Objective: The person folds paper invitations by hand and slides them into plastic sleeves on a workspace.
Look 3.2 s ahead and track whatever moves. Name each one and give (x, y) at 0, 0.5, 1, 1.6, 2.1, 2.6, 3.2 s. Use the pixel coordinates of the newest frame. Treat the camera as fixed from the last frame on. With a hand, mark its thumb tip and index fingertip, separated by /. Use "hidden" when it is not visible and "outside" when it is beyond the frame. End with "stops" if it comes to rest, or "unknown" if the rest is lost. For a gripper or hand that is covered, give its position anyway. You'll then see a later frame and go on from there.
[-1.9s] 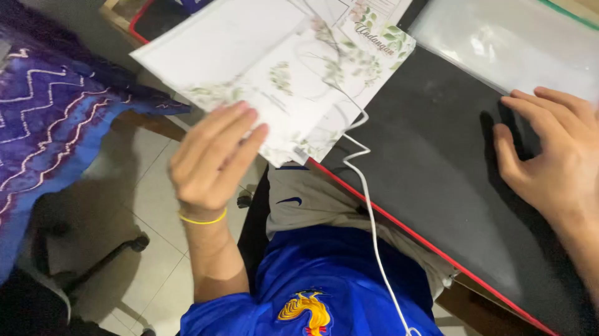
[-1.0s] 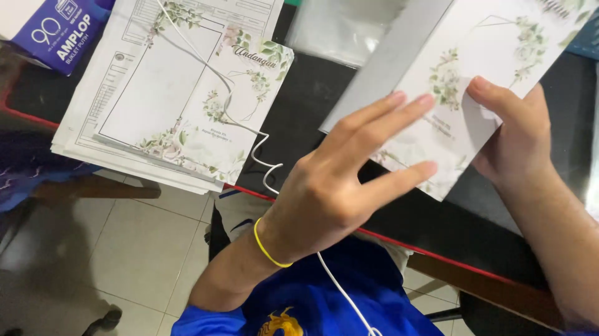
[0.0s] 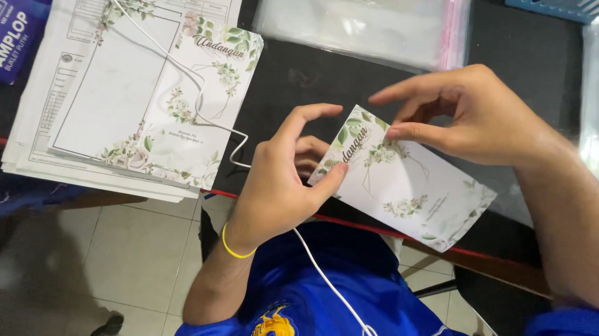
floral paper invitation: (401, 179) (390, 147) (399, 139) (401, 140) (412, 138) (426, 178) (387, 185)
left hand: (345, 167)/(340, 113) (332, 128)/(322, 101) (351, 146)/(343, 121) (352, 146)/(345, 121) (343, 140)/(337, 119) (368, 187)/(365, 160) (379, 153)/(380, 130)
right hand: (387, 138)/(370, 103) (413, 138)/(409, 114) (407, 124)/(418, 95) (375, 131)/(378, 118) (467, 98)/(474, 88) (446, 118)/(447, 111) (388, 162)/(388, 160)

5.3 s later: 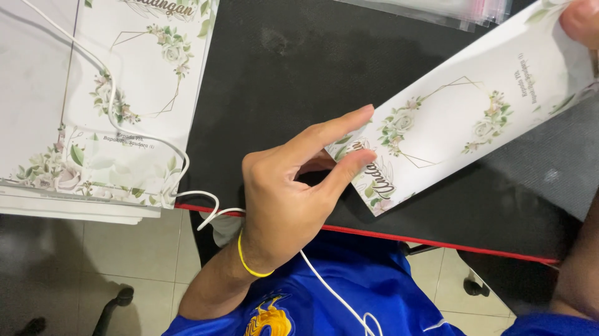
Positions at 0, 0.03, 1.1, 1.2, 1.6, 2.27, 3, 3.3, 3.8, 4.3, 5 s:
floral paper invitation: (468, 107) (466, 107) (372, 133) (369, 134) (365, 133) (363, 131) (364, 137) (367, 138) stops
left hand: (372, 154)/(363, 115) (369, 151)/(360, 113) (266, 156)/(303, 128) (278, 136)/(303, 124) (320, 165)/(314, 128) (355, 190)/(349, 172) (280, 222)/(292, 207) (288, 208)/(291, 214) (291, 205)/(300, 216) (358, 250)/(360, 193) (328, 235)/(316, 214)
right hand: (580, 22)/(578, 23) (564, 22)/(564, 23) (450, 85)/(414, 93) (437, 93)/(418, 96) (387, 139)/(409, 94) (374, 187)/(365, 172) (368, 199)/(350, 173) (329, 225)/(314, 199) (461, 178)/(452, 179) (368, 237)/(363, 193) (471, 183)/(468, 166)

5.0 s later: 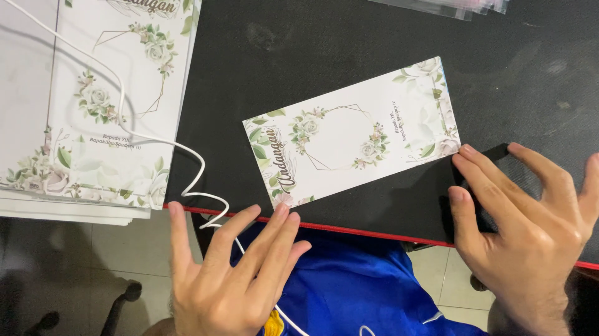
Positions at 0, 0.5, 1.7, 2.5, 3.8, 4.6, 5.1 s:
floral paper invitation: (354, 133) (361, 132) (430, 208) (400, 198) outside (580, 102) (576, 123)
clear plastic sleeve: hidden hidden hidden hidden outside (365, 65) (335, 73)
left hand: (311, 235)/(298, 214) (361, 191)/(357, 166) (499, 163)/(540, 122) (455, 132)/(453, 110) (388, 13)/outside (348, 169)/(351, 128) (367, 166)/(360, 169)
right hand: (459, 179)/(456, 162) (448, 180)/(448, 158) (467, 204)/(495, 129) (459, 186)/(489, 115) outside outside (577, 189)/(579, 131)

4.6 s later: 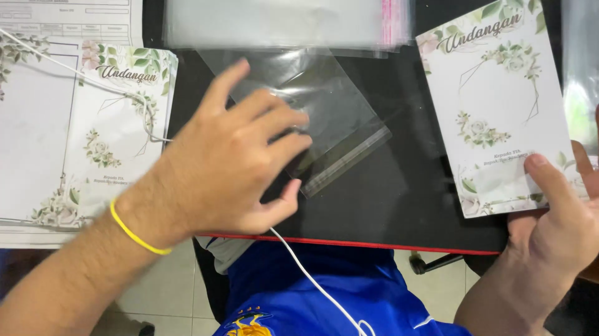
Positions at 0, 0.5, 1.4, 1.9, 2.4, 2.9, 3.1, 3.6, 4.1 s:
floral paper invitation: (499, 107) (495, 125) (486, 213) (458, 262) (409, 265) (417, 247) (417, 239) (427, 263) (422, 244)
clear plastic sleeve: (295, 98) (280, 107) (270, 109) (266, 110) (263, 102) (268, 108) (264, 108) (261, 110) (267, 117)
left hand: (296, 181)/(293, 147) (320, 179)/(311, 181) (292, 172)/(313, 186) (283, 178)/(289, 206) (285, 163)/(300, 167) (292, 179)/(302, 182) (298, 185)/(304, 187) (278, 177)/(298, 173) (301, 192)/(304, 189)
right hand: (532, 154)/(579, 117) (505, 182)/(503, 132) (501, 216)/(501, 130) (472, 258)/(441, 186) (412, 255)/(373, 188) (419, 226)/(381, 164) (418, 220)/(383, 160) (433, 246)/(395, 181) (421, 223)/(388, 166)

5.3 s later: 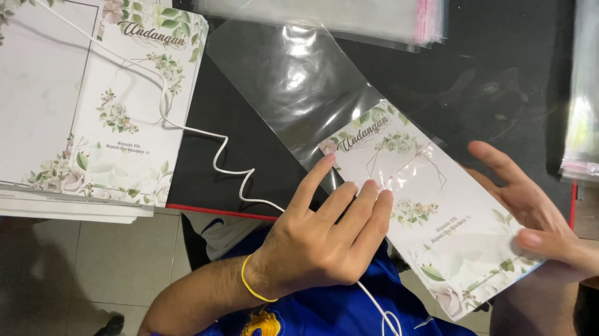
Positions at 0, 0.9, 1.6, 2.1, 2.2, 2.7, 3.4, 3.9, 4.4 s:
floral paper invitation: (429, 205) (395, 153) (381, 135) (367, 128) (366, 125) (348, 108) (319, 121) (372, 148) (408, 235)
clear plastic sleeve: (323, 117) (332, 115) (347, 117) (336, 112) (337, 111) (338, 111) (310, 131) (374, 159) (406, 247)
left hand: (382, 196)/(382, 200) (395, 209)/(399, 198) (417, 218)/(414, 211) (421, 215)/(423, 208) (424, 217)/(422, 207) (425, 224)/(416, 209) (408, 243)/(410, 232) (465, 334)/(479, 328) outside
right hand: (520, 234)/(465, 146) (475, 213)/(479, 156) (463, 189)/(486, 144) (441, 206)/(441, 201) (437, 206)/(437, 199) (410, 249)/(416, 177) (424, 234)/(416, 191) (521, 145)/(439, 146) (427, 194)/(379, 163)

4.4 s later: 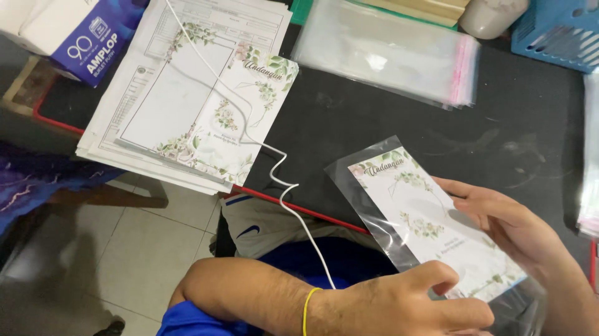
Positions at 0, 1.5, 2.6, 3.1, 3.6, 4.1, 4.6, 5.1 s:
floral paper invitation: (435, 229) outside outside outside outside outside hidden hidden
clear plastic sleeve: (432, 238) outside outside outside outside outside hidden hidden
floral paper invitation: (206, 105) (206, 105) (206, 105) (206, 105) (206, 105) (206, 105) (206, 105) (234, 137)
left hand: (472, 326)/(457, 335) outside outside outside outside outside (307, 169)/(299, 129) (237, 211)/(232, 178)
right hand: (453, 204)/(415, 181) outside/(593, 205) outside outside outside outside unknown

